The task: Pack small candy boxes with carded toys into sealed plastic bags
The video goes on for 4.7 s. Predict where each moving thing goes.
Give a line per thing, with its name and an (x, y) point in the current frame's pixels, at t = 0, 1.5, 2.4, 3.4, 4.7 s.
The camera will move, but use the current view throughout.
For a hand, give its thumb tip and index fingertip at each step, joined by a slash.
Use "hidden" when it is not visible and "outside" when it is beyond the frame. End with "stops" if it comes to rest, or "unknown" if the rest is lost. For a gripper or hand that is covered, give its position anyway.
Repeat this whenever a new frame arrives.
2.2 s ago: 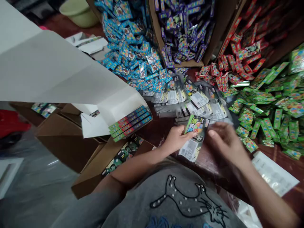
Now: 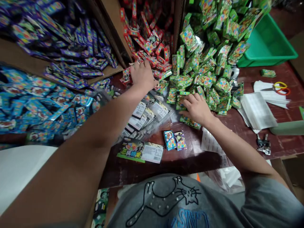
plastic bag with printed card: (141, 152) (141, 152) (141, 152) (141, 164) (150, 159)
blue candy box: (170, 140) (170, 140) (170, 140) (165, 149) hidden
purple candy box: (181, 140) hidden hidden hidden (174, 151)
red candy box: hidden (191, 140) (202, 133) hidden hidden
green candy box: (183, 101) (208, 144) (216, 160) (196, 153) (196, 153)
left hand: (163, 78)/(148, 61) (189, 151)/(193, 128) (210, 135)/(197, 127) (149, 173)/(144, 152) (156, 169)/(156, 147)
right hand: (181, 110)/(182, 103) (200, 148)/(204, 124) (206, 158)/(217, 136) (168, 158)/(161, 143) (174, 161)/(169, 144)

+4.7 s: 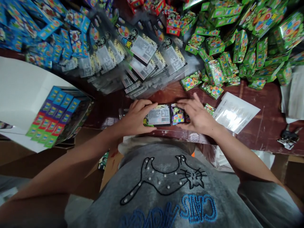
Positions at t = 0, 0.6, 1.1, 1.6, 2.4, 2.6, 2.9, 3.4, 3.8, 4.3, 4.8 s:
plastic bag with printed card: (150, 116) (149, 118) (151, 119) (152, 117) (158, 117) (157, 116) (159, 116) (175, 119) (171, 122) (173, 121) (176, 114)
purple candy box: (178, 115) (176, 118) (170, 118) hidden hidden hidden hidden hidden hidden hidden hidden
red candy box: hidden hidden (192, 116) (176, 116) (179, 118) hidden hidden hidden hidden hidden hidden
green candy box: (209, 110) (209, 110) (209, 110) (209, 110) (190, 122) (184, 119) (182, 121) (188, 100) hidden hidden hidden
left hand: (155, 127)/(159, 105) (155, 129)/(157, 106) (154, 131)/(156, 109) (157, 129)/(160, 107) (161, 128)/(167, 107) (162, 127)/(167, 105) (165, 127)/(169, 105) (176, 114)/(170, 93) (169, 98)/(170, 96) (182, 98)/(178, 98) (191, 101)/(191, 96)
right hand: (175, 124)/(175, 104) (173, 135)/(175, 111) (185, 134)/(190, 105) (175, 129)/(172, 110) (189, 130)/(187, 114) (181, 127)/(177, 110) (178, 132)/(175, 106) (188, 112)/(188, 99) (185, 110)/(188, 102) (191, 102)/(190, 103) (225, 114)/(238, 96)

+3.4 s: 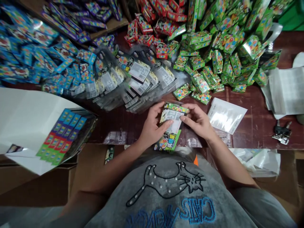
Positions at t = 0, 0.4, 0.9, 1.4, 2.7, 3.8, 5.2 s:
plastic bag with printed card: (171, 127) (167, 130) (169, 129) (171, 122) (172, 117) (172, 117) (152, 111)
white sticker sheet: (226, 116) (226, 116) (226, 116) (223, 112) (231, 125) (228, 125) (216, 128)
left hand: (171, 121)/(164, 104) (163, 108)/(164, 107) (175, 107)/(172, 108) (183, 109)/(183, 105) (223, 112)/(218, 111) (198, 112)/(203, 109) (141, 106)/(136, 90)
right hand: (181, 118)/(180, 107) (179, 117)/(181, 110) (182, 110)/(183, 111) (216, 116)/(224, 100) (243, 121)/(241, 123) (249, 124)/(251, 124) (186, 116)/(207, 89)

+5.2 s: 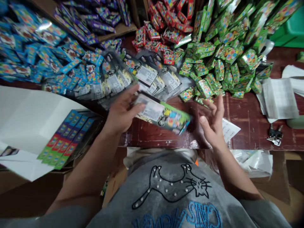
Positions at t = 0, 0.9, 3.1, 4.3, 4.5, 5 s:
plastic bag with printed card: (161, 113) (162, 141) hidden hidden hidden hidden
plastic bag with printed card: hidden hidden hidden (127, 128) (123, 121) (115, 125)
plastic bag with printed card: hidden hidden hidden hidden (138, 99) (165, 111)
left hand: (152, 109)/(147, 93) (157, 130)/(155, 123) unknown
right hand: (195, 119)/(215, 94) (171, 130)/(182, 107) (86, 91)/(74, 63) (128, 93)/(129, 93) (133, 92)/(138, 95) (161, 148)/(161, 140)

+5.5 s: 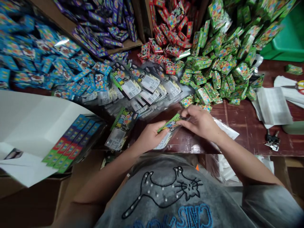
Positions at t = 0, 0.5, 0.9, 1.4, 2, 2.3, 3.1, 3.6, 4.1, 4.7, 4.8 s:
plastic bag with printed card: (169, 129) (162, 125) (161, 121) (156, 121) stops
blue candy box: hidden hidden hidden hidden (164, 94) (179, 121) (172, 122) stops
purple candy box: hidden hidden hidden hidden (185, 90) (195, 122) (184, 124) (182, 126) stops
red candy box: hidden hidden hidden hidden hidden hidden hidden hidden (183, 94) (205, 123) (209, 114)
green candy box: hidden hidden hidden hidden hidden hidden (191, 99) (187, 99) (207, 111) (215, 135) (218, 136)
left hand: (170, 130)/(175, 124) (166, 120)/(166, 120) (151, 103)/(146, 99) (114, 68)/(106, 61) (161, 98)/(159, 78) (178, 125)/(186, 113) (178, 117)/(186, 103) (175, 74)/(172, 62) (182, 90)/(183, 83) (204, 118)/(210, 113) (204, 117)/(210, 111)
right hand: (176, 124)/(180, 120) (175, 118)/(177, 114) (171, 113)/(172, 117) (116, 53)/(114, 34) (181, 89)/(188, 80) (192, 143)/(195, 130) (190, 120)/(191, 104) (179, 104)/(182, 92) (196, 120)/(198, 106) (208, 143)/(216, 131) (209, 143)/(219, 128)

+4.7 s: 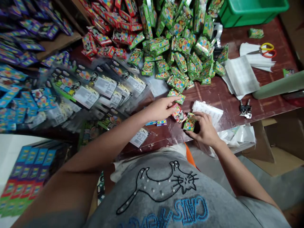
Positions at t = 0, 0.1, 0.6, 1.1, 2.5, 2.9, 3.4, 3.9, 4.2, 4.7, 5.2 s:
plastic bag with printed card: (124, 128) (124, 128) (124, 128) (132, 142) (131, 154) (136, 160) (132, 164) (119, 162) (121, 158) (121, 162) (119, 156)
blue candy box: (151, 122) (151, 122) (151, 122) (151, 122) (150, 129) (149, 129) (148, 129) (131, 127) (131, 127) (131, 127) (135, 122)
red candy box: (178, 113) (179, 103) (171, 119) stops
green candy box: (190, 122) (193, 123) (187, 125) hidden (159, 131) stops
left hand: (175, 109)/(181, 102) (174, 108)/(180, 100) (169, 125)/(166, 118) (131, 143)/(142, 129) (133, 137)/(132, 139) (142, 148)/(140, 145) (144, 162)/(139, 146) (145, 165)/(141, 152) (144, 156)/(122, 139) (142, 158)/(125, 141) (139, 155)/(119, 138)
right hand: (187, 131)/(191, 118) (188, 131)/(193, 115) (182, 133)/(185, 114) (151, 132)/(148, 106) (154, 138)/(142, 124) (155, 140)/(142, 122) (155, 140)/(142, 120) (140, 158)/(136, 144) (133, 148)/(126, 134) (126, 148)/(131, 144) (146, 130)/(131, 111)

